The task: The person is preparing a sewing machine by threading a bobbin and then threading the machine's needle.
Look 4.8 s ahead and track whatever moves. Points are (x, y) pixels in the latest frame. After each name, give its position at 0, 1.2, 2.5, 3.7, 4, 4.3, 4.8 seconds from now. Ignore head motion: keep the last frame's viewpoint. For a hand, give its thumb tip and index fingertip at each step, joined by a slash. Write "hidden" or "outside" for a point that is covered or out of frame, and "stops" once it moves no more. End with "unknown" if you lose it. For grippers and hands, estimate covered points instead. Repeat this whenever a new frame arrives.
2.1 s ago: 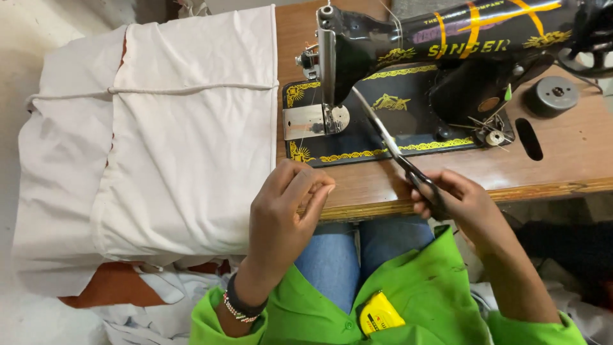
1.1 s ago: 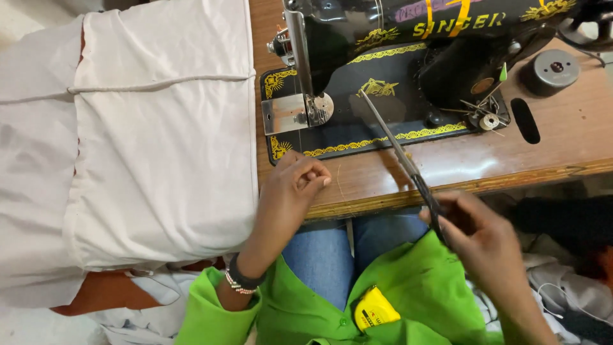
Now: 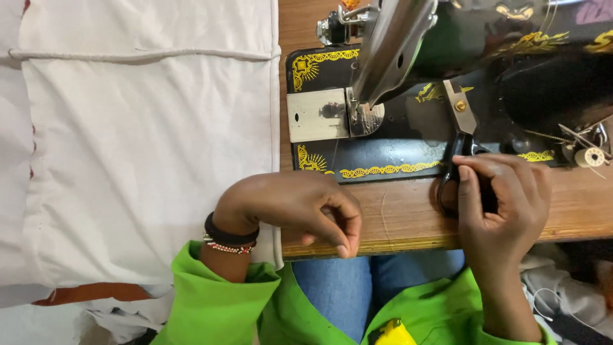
thin white sewing thread: (334, 158) (352, 108) (356, 110) stops
left hand: (348, 257)/(342, 258) (352, 108)/(347, 113) (354, 106)/(345, 113) (359, 106)/(352, 112) (354, 106)/(353, 109) stops

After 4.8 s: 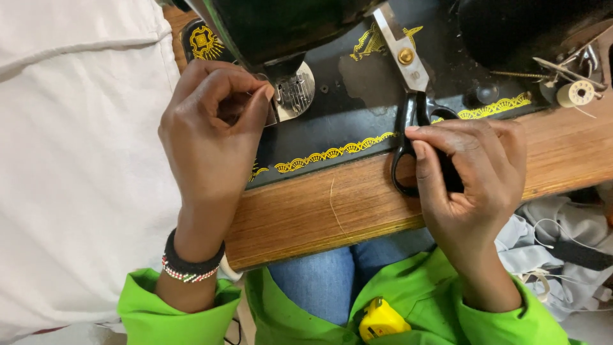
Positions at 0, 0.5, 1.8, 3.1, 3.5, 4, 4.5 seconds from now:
right hand: (424, 134)/(413, 132) (423, 135)/(414, 134) (425, 135)/(415, 135) (424, 134)/(415, 134) (427, 134)/(418, 133) (294, 98)/(299, 88) (287, 90)/(297, 93)

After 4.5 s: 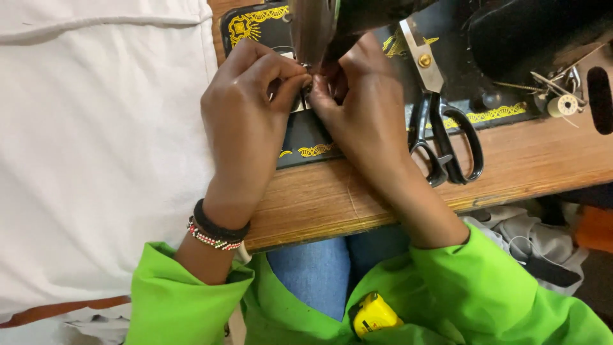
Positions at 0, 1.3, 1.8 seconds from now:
thin white sewing thread: (311, 79) (359, 110) (347, 182)
left hand: (305, 75)/(297, 76) (284, 95)/(285, 88) (375, 228)/(374, 235)
right hand: (320, 80)/(330, 83) (409, 124)/(413, 128) (437, 300)/(432, 297)

